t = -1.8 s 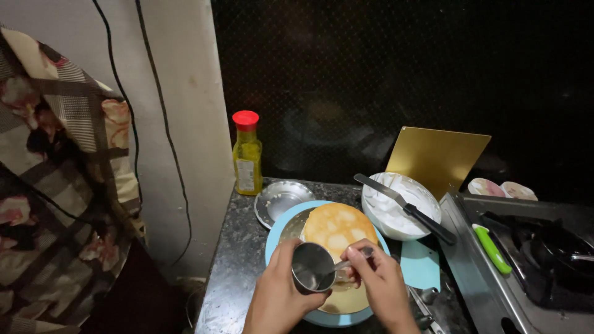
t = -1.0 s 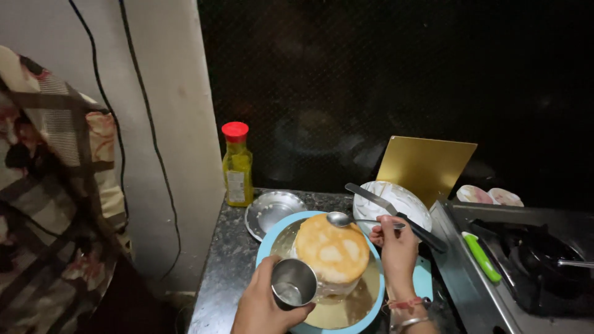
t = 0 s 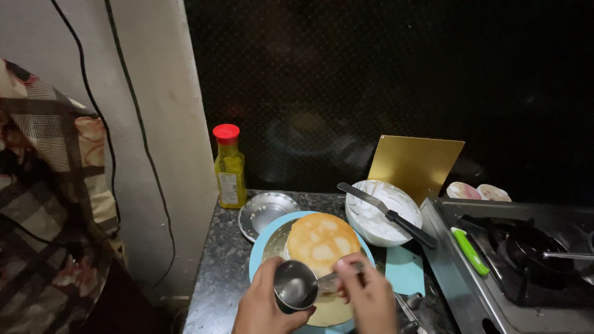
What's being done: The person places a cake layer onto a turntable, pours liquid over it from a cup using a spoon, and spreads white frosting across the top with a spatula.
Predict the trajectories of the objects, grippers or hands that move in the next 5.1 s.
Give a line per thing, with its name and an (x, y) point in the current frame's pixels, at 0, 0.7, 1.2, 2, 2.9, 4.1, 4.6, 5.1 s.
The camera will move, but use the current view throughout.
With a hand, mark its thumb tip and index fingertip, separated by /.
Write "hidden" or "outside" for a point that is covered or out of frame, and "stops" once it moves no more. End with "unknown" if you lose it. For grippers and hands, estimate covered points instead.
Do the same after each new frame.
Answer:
steel spoon: (327, 277) (355, 239) (380, 227) (379, 267) (374, 267) (372, 267) (392, 270) (355, 260)
right hand: (341, 266)/(338, 269) (388, 231)/(377, 233) (404, 222)/(399, 224) (406, 258)/(400, 263) (398, 259)/(394, 263) (408, 268)/(398, 267) (424, 270)/(417, 270) (383, 254)/(376, 254)

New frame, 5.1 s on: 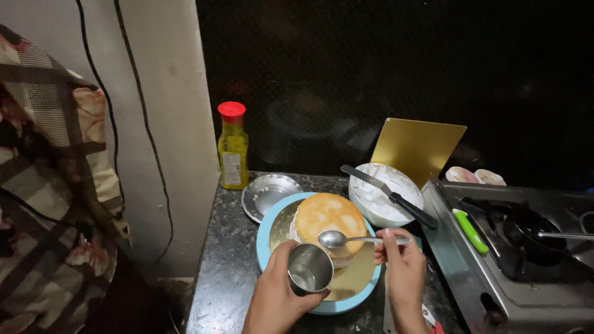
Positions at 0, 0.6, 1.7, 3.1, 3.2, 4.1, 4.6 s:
steel spoon: (360, 239) (339, 206) (338, 265) (392, 213) (396, 221) (361, 230) (339, 264)
right hand: (389, 233)/(381, 234) (361, 200)/(356, 202) (348, 254)/(344, 258) (417, 207)/(410, 211) (423, 213)/(417, 218) (390, 227)/(382, 224) (346, 251)/(341, 258)

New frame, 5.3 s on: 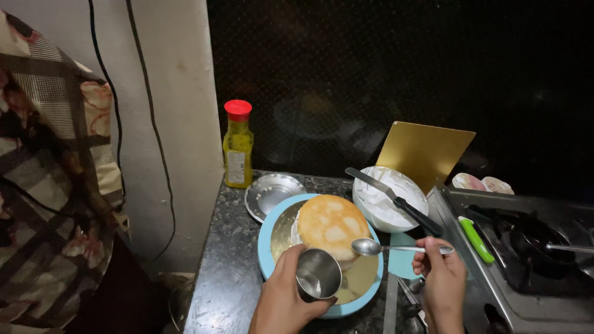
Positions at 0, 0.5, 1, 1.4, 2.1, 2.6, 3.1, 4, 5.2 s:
steel spoon: (394, 248) (365, 238) (346, 205) (370, 207) (357, 254) (354, 262) (363, 228) (403, 247) (383, 243)
right hand: (430, 240)/(421, 244) (397, 226)/(389, 230) (370, 196)/(363, 200) (399, 201)/(392, 203) (396, 236)/(384, 242) (392, 244)/(381, 249) (391, 220)/(382, 221) (433, 245)/(425, 248) (412, 239)/(405, 240)

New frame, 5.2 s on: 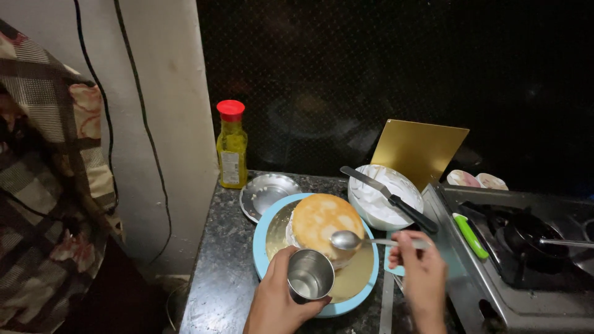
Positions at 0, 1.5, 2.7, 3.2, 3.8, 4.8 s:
steel cup: (310, 276) (314, 191) (329, 165) (327, 170) stops
steel spoon: (374, 241) (345, 191) (341, 161) stops
black-handled icing spatula: (390, 197) hidden (396, 189) (420, 209) (414, 215) (388, 251)
left hand: (326, 300)/(296, 243) (329, 215)/(301, 171) (333, 180)/(318, 155) (288, 170)/(272, 170) (275, 221)/(269, 207) (275, 223)/(267, 211)
right hand: (403, 236)/(397, 237) (360, 192)/(351, 180) (394, 206)/(401, 193) (433, 221)/(422, 205) (411, 238)/(414, 226) (431, 279)/(383, 251)

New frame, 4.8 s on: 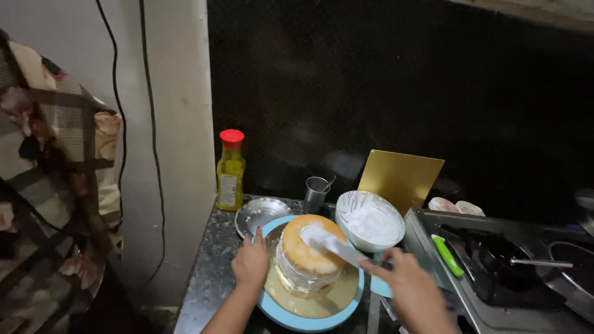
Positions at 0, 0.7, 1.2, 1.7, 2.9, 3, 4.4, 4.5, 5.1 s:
black-handled icing spatula: (362, 261) (355, 250) (366, 251) (348, 272) (341, 268) (342, 253) (344, 266) (338, 248) (346, 244)
left hand: (264, 240)/(258, 229) (259, 247)/(251, 235) (259, 249)/(251, 238) (259, 251)/(249, 240) (260, 258)/(246, 245) (262, 260)/(245, 246) (271, 285)/(240, 262) (272, 288)/(240, 262) (277, 304)/(245, 275)
right hand: (400, 288)/(359, 263) (387, 272)/(355, 249) (406, 267)/(362, 254) (392, 299)/(358, 284) (373, 297)/(345, 270) (365, 278)/(337, 254) (374, 284)/(345, 265) (358, 271)/(334, 249) (353, 263)/(335, 245)

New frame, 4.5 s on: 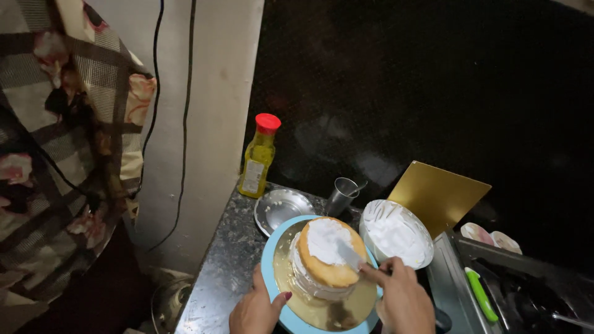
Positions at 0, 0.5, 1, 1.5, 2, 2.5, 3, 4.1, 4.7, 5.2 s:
black-handled icing spatula: (367, 269) (379, 270) (377, 286) (371, 293) (372, 298) (388, 305) (393, 308) (383, 276) (385, 286) (389, 306)
left hand: (287, 296)/(257, 260) (287, 308)/(258, 271) (266, 303)/(247, 284) (266, 302)/(252, 285) (268, 309)/(255, 296) (275, 318)/(263, 308) (287, 318)/(274, 309) (281, 318)/(268, 310) (279, 323)/(278, 328) (275, 314)/(261, 302)
right hand: (385, 300)/(362, 269) (384, 293)/(366, 266) (387, 309)/(362, 278) (399, 327)/(366, 292) (399, 326)/(367, 290) outside/(388, 313) outside/(392, 310) (394, 303)/(368, 270) (412, 317)/(378, 289) outside/(388, 311)

